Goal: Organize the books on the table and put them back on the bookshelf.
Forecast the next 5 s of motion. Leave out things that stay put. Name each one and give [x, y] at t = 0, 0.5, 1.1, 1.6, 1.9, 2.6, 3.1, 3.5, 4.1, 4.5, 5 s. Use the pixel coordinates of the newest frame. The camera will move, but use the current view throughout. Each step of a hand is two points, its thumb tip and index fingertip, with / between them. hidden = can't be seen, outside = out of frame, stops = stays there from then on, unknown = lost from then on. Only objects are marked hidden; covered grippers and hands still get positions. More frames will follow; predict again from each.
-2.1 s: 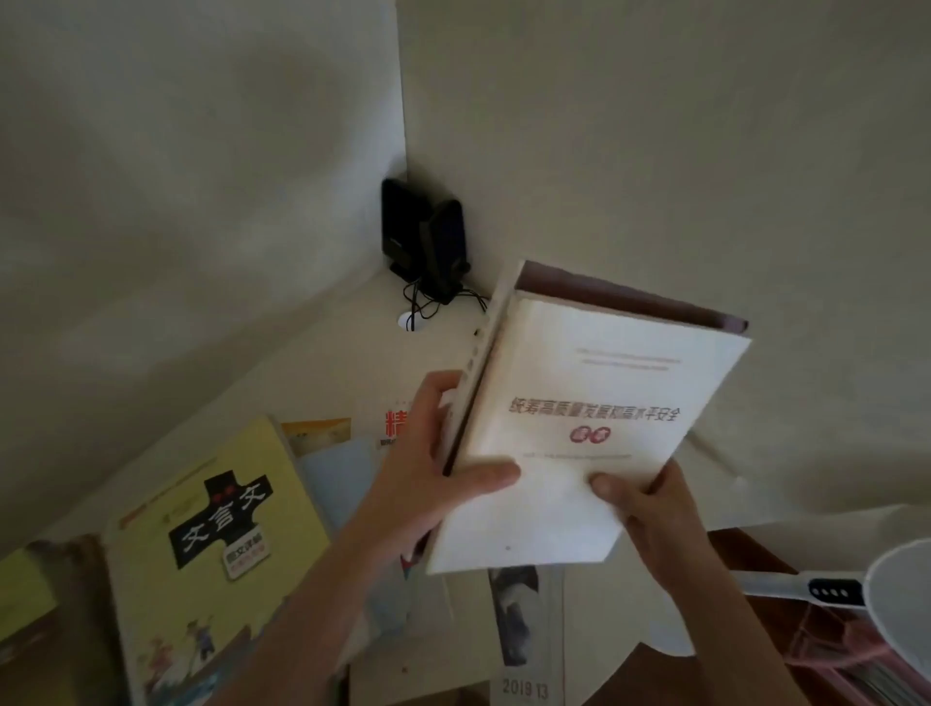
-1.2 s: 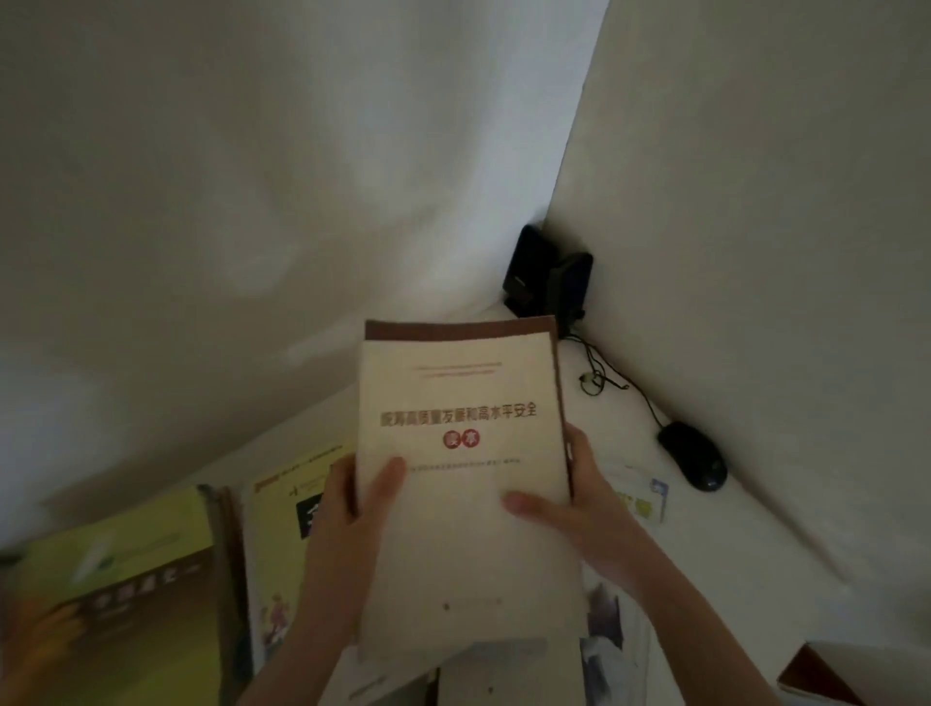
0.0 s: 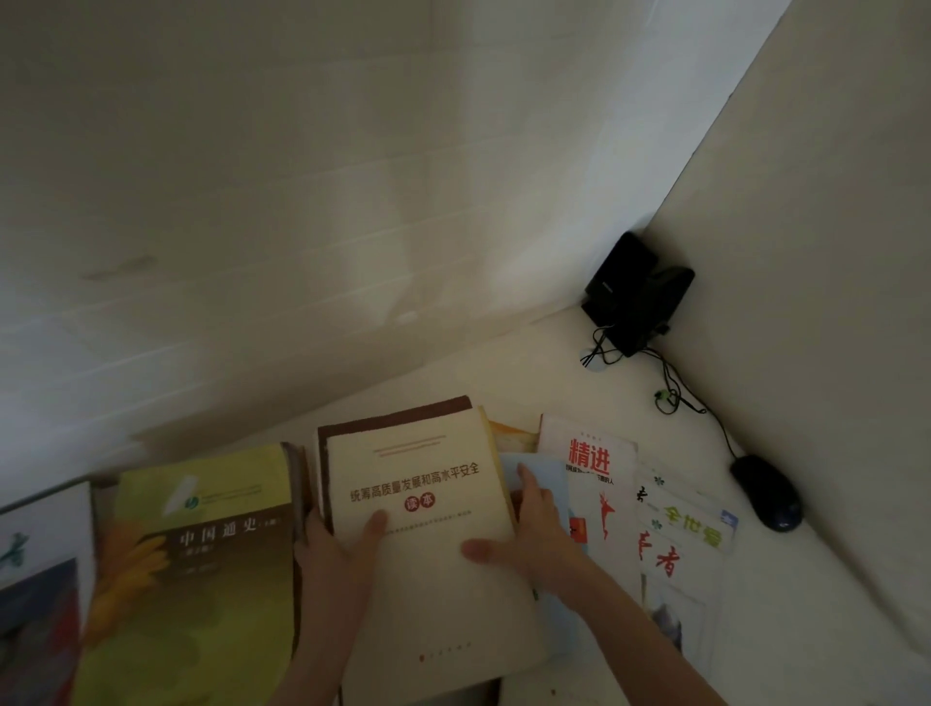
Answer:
stack of books with cream cover on top: [432, 550] [460, 555] [535, 547] [536, 528] [540, 498] [418, 593] [419, 587] [421, 592] [399, 602] [410, 592] [410, 592]
yellow-green book with black cross title: [313, 488] [408, 452] [534, 406] [518, 353] [606, 288] [465, 499] [469, 537] [480, 527] hidden hidden hidden
bundle of red and light blue magazines: [550, 495] [550, 495] [550, 495] [550, 495] [550, 495] [550, 495] [535, 555] [553, 544] [501, 508] [472, 554] [469, 532]
left hand: [400, 495]/[333, 499] [421, 497]/[384, 479] [496, 579]/[436, 469] [479, 513]/[417, 434] [484, 447]/[355, 342] [365, 546]/[317, 514] [374, 546]/[328, 513] [381, 545]/[319, 472] [368, 539]/[309, 455] [353, 534]/[327, 486] [372, 483]/[378, 466]
right hand: [458, 541]/[511, 464] [480, 540]/[521, 487] [550, 583]/[590, 472] [549, 533]/[657, 442] [551, 485]/[649, 364] [435, 547]/[469, 484] [548, 541]/[565, 529] [568, 512]/[608, 514] [523, 570]/[514, 554] [455, 686]/[441, 645] [473, 609]/[458, 574]

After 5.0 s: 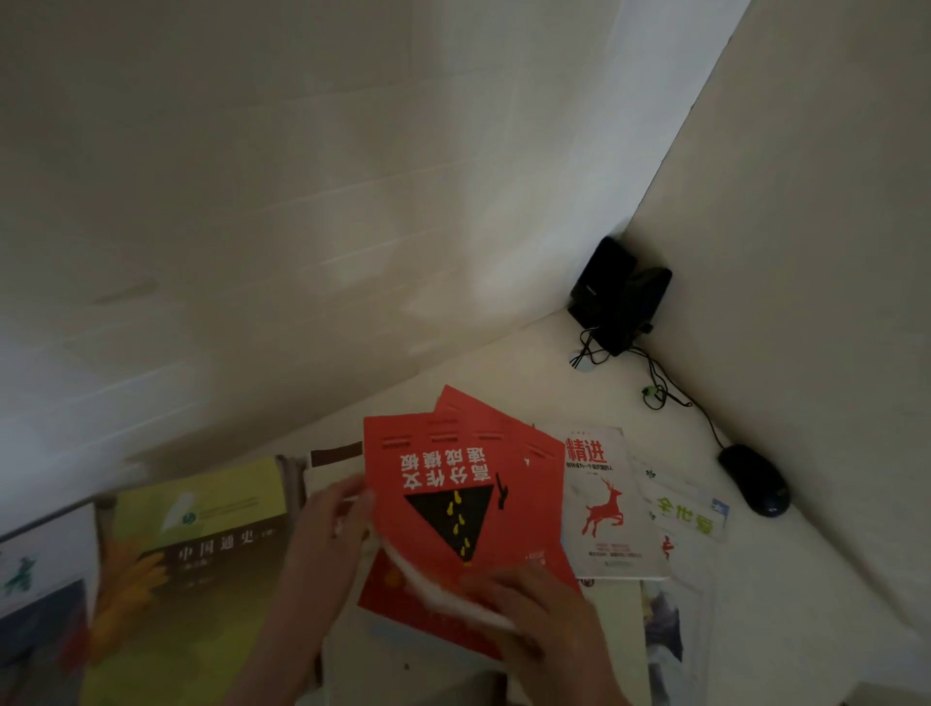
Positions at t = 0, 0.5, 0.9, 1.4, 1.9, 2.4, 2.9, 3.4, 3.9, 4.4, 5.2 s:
stack of books with cream cover on top: [371, 633] [371, 633] [371, 633] [371, 633] [371, 633] [371, 633] [371, 633] [329, 571] [330, 576] [133, 526] [391, 581]
bundle of red and light blue magazines: [465, 524] [489, 511] [496, 530] [522, 409] [479, 353] [410, 434] [403, 531] [443, 545] [446, 545] [418, 546] [553, 459]
left hand: [372, 486]/[377, 470] [413, 462]/[438, 510] [491, 490]/[468, 468] [399, 219]/[420, 209] [348, 445]/[349, 385] [391, 469]/[344, 433] [367, 518]/[344, 511] [352, 570]/[306, 530] [346, 542]/[339, 513] [120, 476]/[123, 441] [341, 570]/[334, 546]
right hand: [473, 598]/[458, 566] [452, 598]/[440, 580] [487, 513]/[466, 387] [542, 403]/[542, 352] [536, 404]/[533, 352] [472, 461]/[479, 410] [450, 496]/[456, 466] [489, 516]/[493, 487] [491, 518]/[498, 490] [455, 511]/[470, 487] [589, 444]/[602, 411]

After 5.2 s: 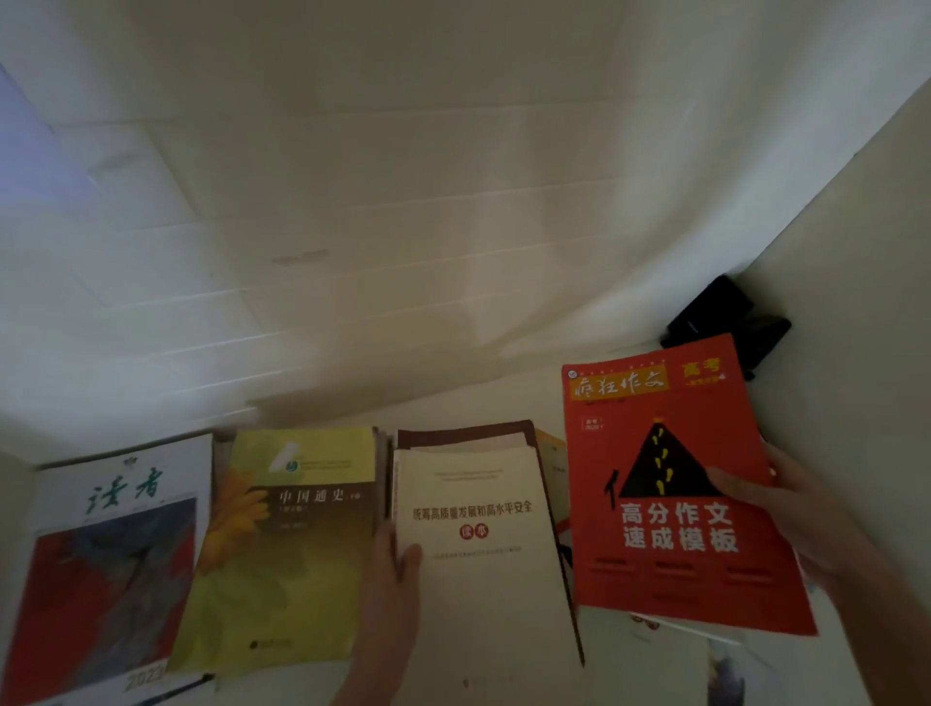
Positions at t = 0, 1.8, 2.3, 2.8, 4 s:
stack of books with cream cover on top: [477, 568] [489, 553] [494, 430] [503, 533] [487, 543]
bundle of red and light blue magazines: [672, 488] [662, 496] [638, 546] [518, 680] [514, 677]
left hand: [418, 547]/[412, 523] [463, 523]/[446, 464] [383, 398]/[344, 299] [459, 502]/[430, 442] [437, 514]/[390, 469]
right hand: [702, 481]/[706, 452] [688, 480]/[697, 450] [581, 515]/[581, 481] [566, 479]/[565, 457] [524, 529]/[559, 472]

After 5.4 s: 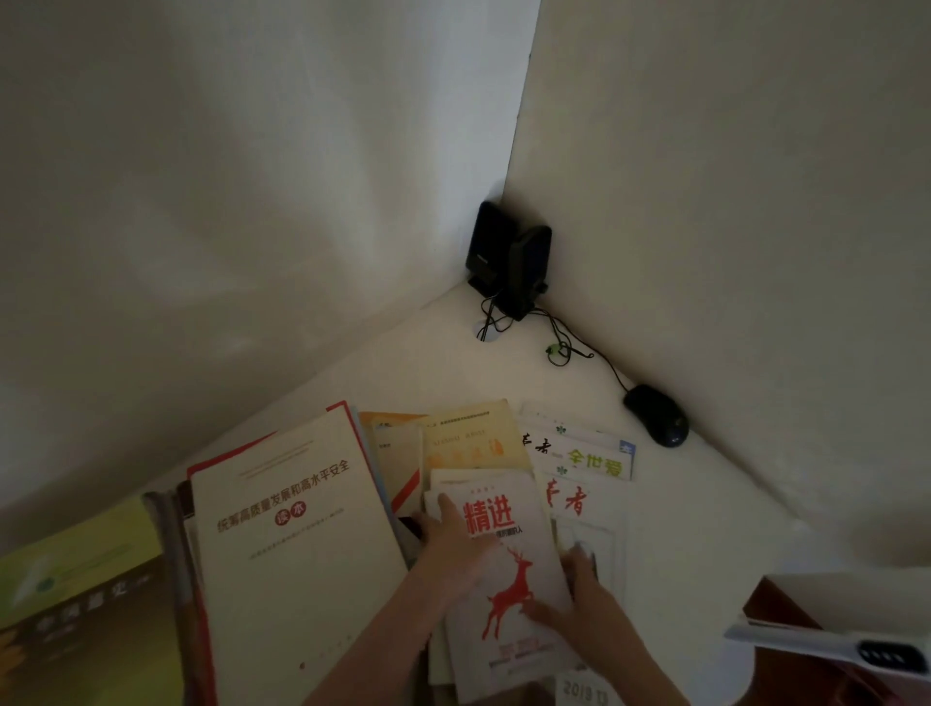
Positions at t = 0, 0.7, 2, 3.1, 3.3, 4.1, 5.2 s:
small book stack with red deer cover: [502, 582] [509, 514] [572, 535] [608, 433] [650, 438] [762, 514] [786, 505]
bundle of white Duzhe magazines: [589, 539] [589, 539] [589, 539] [589, 539] [589, 539] [589, 539] [595, 559]
pale yellow textbook with orange title: [473, 441] [473, 441] [473, 441] [473, 441] [473, 441] [473, 441] [483, 500]
left hand: [498, 527]/[446, 490] [471, 511]/[479, 517] [524, 485]/[502, 470] [532, 476]/[515, 431] [574, 458]/[541, 433] [659, 516]/[650, 478] [546, 498]/[541, 500]
right hand: [508, 596]/[562, 544] [525, 541]/[541, 516] [539, 586]/[568, 548] [553, 497]/[570, 468] [599, 485]/[614, 470] [691, 554]/[710, 569] [583, 515]/[641, 506]

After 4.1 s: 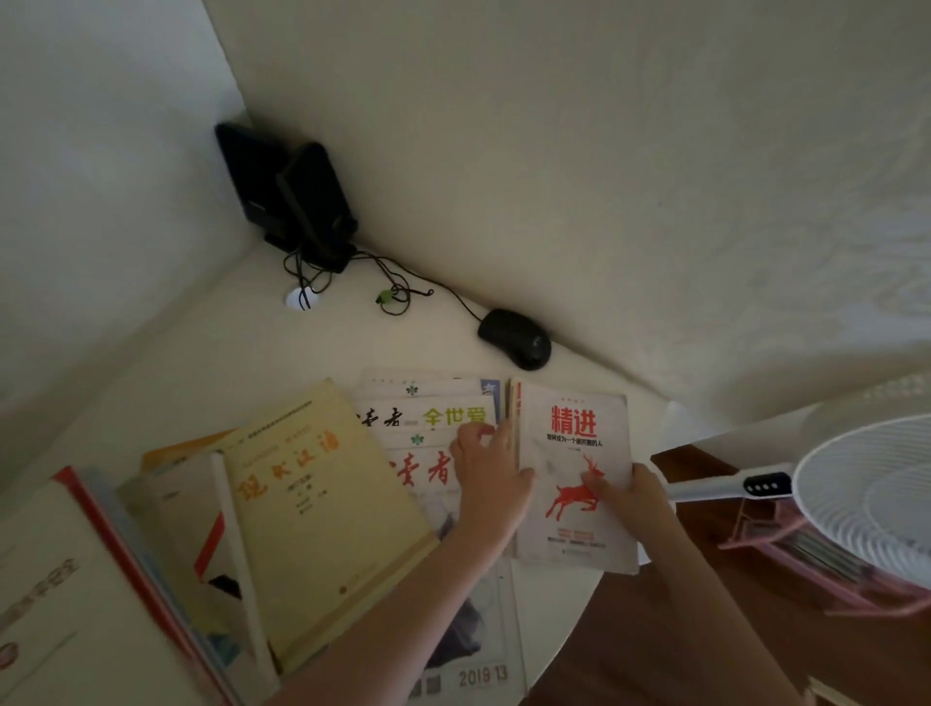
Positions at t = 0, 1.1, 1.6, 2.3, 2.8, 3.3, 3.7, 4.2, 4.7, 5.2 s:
small book stack with red deer cover: [575, 477] [594, 476] stops
bundle of white Duzhe magazines: [451, 531] [442, 559] [430, 561] [519, 508] [441, 412] [411, 456] [404, 442] [400, 429] [425, 413] [422, 417]
pale yellow textbook with orange title: [317, 517] [313, 519] [318, 520] [271, 558] [213, 646] stops
left hand: [528, 456]/[513, 417] [392, 488]/[388, 490] [404, 477]/[409, 457] [371, 467]/[383, 405] [358, 478]/[342, 377] [357, 488]/[299, 411] [313, 472]/[285, 420] [308, 444]/[262, 401] [345, 412]/[304, 383] [357, 425]/[300, 369]
right hand: [575, 476]/[598, 481] [453, 480]/[514, 446] [439, 481]/[470, 441] [571, 428]/[582, 394] [502, 390]/[506, 365] [457, 458]/[466, 410] [455, 459]/[463, 430] [468, 434]/[481, 394] [477, 430]/[511, 395] [466, 451]/[526, 392]

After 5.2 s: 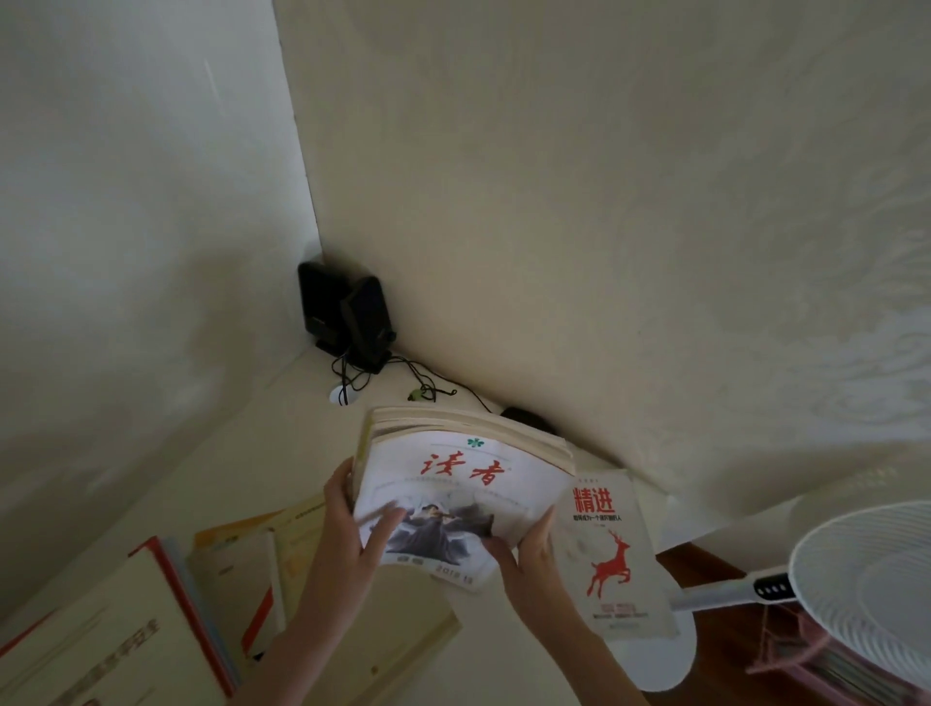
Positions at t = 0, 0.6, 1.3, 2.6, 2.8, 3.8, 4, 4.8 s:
bundle of white Duzhe magazines: [454, 499] [399, 494] outside outside outside outside outside outside
left hand: [408, 502]/[363, 454] [351, 474]/[364, 448] outside outside outside outside outside outside/[173, 633]
right hand: [490, 531]/[540, 480] [470, 493]/[456, 445] outside outside outside outside outside [308, 627]/[329, 559]

